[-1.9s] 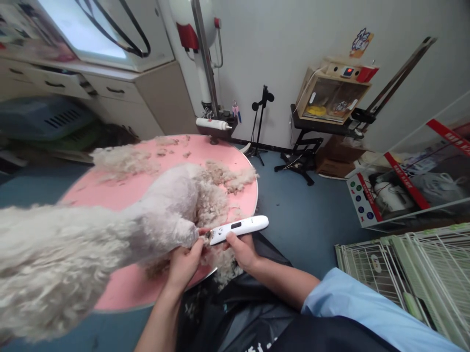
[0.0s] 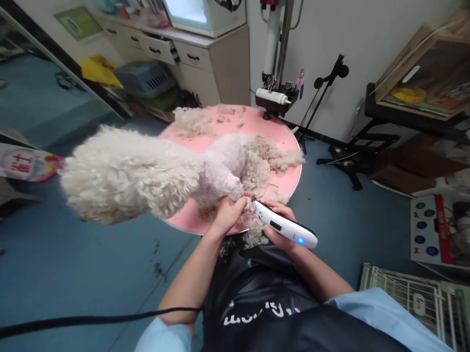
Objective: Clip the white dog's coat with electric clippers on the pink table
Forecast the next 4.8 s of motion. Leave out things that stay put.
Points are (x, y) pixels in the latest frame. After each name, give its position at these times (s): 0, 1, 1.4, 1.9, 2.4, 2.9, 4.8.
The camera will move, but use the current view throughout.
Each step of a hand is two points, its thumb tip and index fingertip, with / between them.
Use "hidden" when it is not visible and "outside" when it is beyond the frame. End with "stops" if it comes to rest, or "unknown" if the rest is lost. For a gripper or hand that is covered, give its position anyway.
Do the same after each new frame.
white electric clippers: (285, 227) (295, 224) (302, 236) (297, 229) (288, 226) (301, 238) (281, 218)
white curly-haired dog: (165, 176) (171, 179) (169, 180) (166, 181) (164, 183) (159, 184) (181, 177)
left hand: (246, 199)/(253, 197) (249, 218)/(252, 212) (258, 211)/(255, 204) (257, 204)/(252, 199) (254, 200)/(250, 196) (260, 200)/(252, 192) (255, 192)/(251, 191)
right hand: (263, 226)/(272, 212) (277, 233)/(280, 216) (285, 240)/(293, 225) (277, 231)/(287, 215) (269, 229)/(278, 212) (278, 237)/(293, 222) (270, 220)/(274, 204)

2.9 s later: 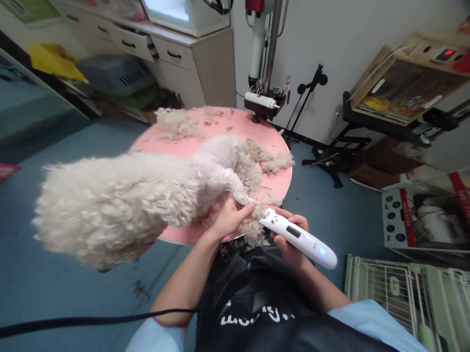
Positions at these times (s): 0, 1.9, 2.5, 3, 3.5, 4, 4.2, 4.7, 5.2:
white electric clippers: (299, 239) (279, 221) (280, 239) (272, 237) (278, 237) (290, 251) (283, 247) (294, 254) (286, 241)
white curly-haired dog: (148, 194) (173, 185) (170, 187) (165, 189) (150, 191) (149, 193) (149, 192) (153, 191) (157, 192)
left hand: (257, 204)/(247, 196) (251, 196)/(246, 196) (249, 196)/(245, 197) (250, 196)/(245, 195) (254, 194)/(252, 191) (257, 193)/(255, 189) (258, 193)/(255, 188) (258, 191)/(254, 186) (260, 195)/(258, 194)
right hand: (278, 240)/(290, 224) (269, 224)/(270, 207) (257, 249)/(271, 219) (254, 237)/(264, 218) (262, 240)/(273, 222) (269, 243)/(281, 228) (265, 246)/(277, 230) (272, 243)/(283, 233) (267, 237)/(274, 223)

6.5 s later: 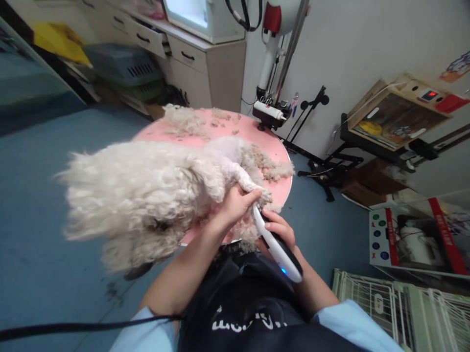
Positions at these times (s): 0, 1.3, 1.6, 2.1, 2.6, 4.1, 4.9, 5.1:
white electric clippers: (277, 245) (274, 244) (280, 248) (272, 243) (276, 249) (308, 244) (311, 231) (305, 245)
white curly-haired dog: (167, 186) (177, 195) (181, 200) (180, 201) (184, 198) (180, 201) (177, 197) (173, 194)
left hand: (265, 190)/(260, 193) (267, 192)/(264, 194) (268, 193)/(265, 196) (268, 193)/(265, 199) (272, 195)/(267, 199) (274, 205)/(269, 203) (275, 204)/(270, 200) (276, 203)/(271, 200)
right hand: (259, 243)/(268, 227) (263, 234)/(268, 230) (263, 237)/(272, 228) (265, 234)/(263, 226) (269, 238)/(267, 241) (289, 243)/(297, 229) (298, 226)/(298, 219) (286, 239)/(296, 227)

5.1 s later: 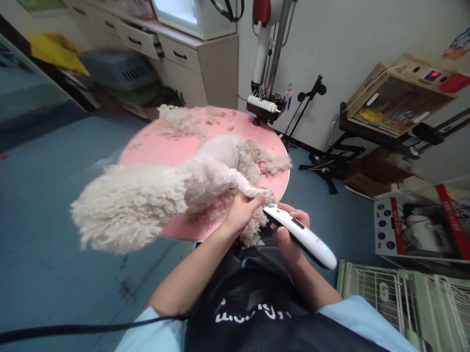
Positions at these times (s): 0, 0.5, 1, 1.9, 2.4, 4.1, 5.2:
white electric clippers: (300, 235) (268, 236) (295, 254) (291, 249) (290, 240) hidden (285, 249)
white curly-haired dog: (167, 191) (166, 190) (165, 187) (165, 187) (164, 188) (161, 189) (153, 190)
left hand: (270, 195)/(266, 192) (267, 189)/(263, 198) (269, 195)/(265, 196) (268, 195)/(265, 198) (265, 197)/(260, 199) (259, 192)/(255, 192) (260, 197)/(254, 194)
right hand: (281, 230)/(291, 218) (250, 240)/(271, 222) (277, 239)/(282, 237) (272, 239)/(280, 233) (272, 235)/(271, 222) unknown

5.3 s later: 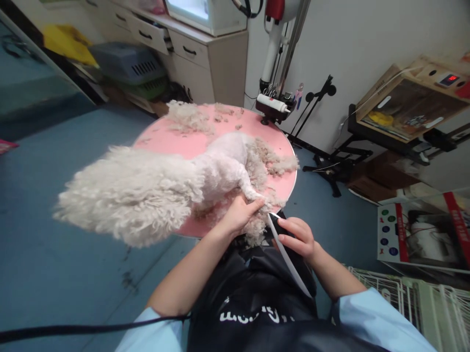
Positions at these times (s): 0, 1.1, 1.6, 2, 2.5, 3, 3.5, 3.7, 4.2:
white electric clippers: (291, 256) (308, 231) (296, 232) (270, 234) (295, 235) (295, 235) (295, 238) (292, 236) (292, 233)
left hand: (270, 198)/(263, 195) (266, 198)/(257, 194) (265, 198)/(258, 196) (262, 193)/(260, 194) (261, 195)/(258, 199) (261, 195)/(258, 201) (260, 197)/(257, 201) stops
right hand: (276, 239)/(277, 243) (287, 233)/(297, 218) (276, 230)/(287, 214) (253, 248)/(274, 213) (271, 232)/(284, 218) (270, 231)/(282, 214) (273, 233)/(284, 219) (270, 232)/(283, 216) (270, 239)/(276, 220)

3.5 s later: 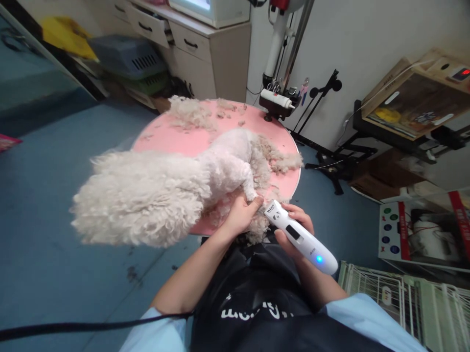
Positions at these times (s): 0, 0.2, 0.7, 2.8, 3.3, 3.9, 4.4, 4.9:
white electric clippers: (300, 238) (297, 235) (297, 233) hidden (313, 214) (307, 224) (292, 207) (256, 198)
white curly-haired dog: (175, 188) (176, 188) (172, 182) (168, 179) (169, 178) (169, 179) (176, 179) (193, 174)
left hand: (265, 196)/(261, 199) (266, 195)/(263, 198) (263, 197)/(261, 196) (271, 201)/(262, 195) (271, 199)/(261, 196) (270, 200)/(263, 198) (256, 211)/(254, 210) (247, 223)/(247, 222)

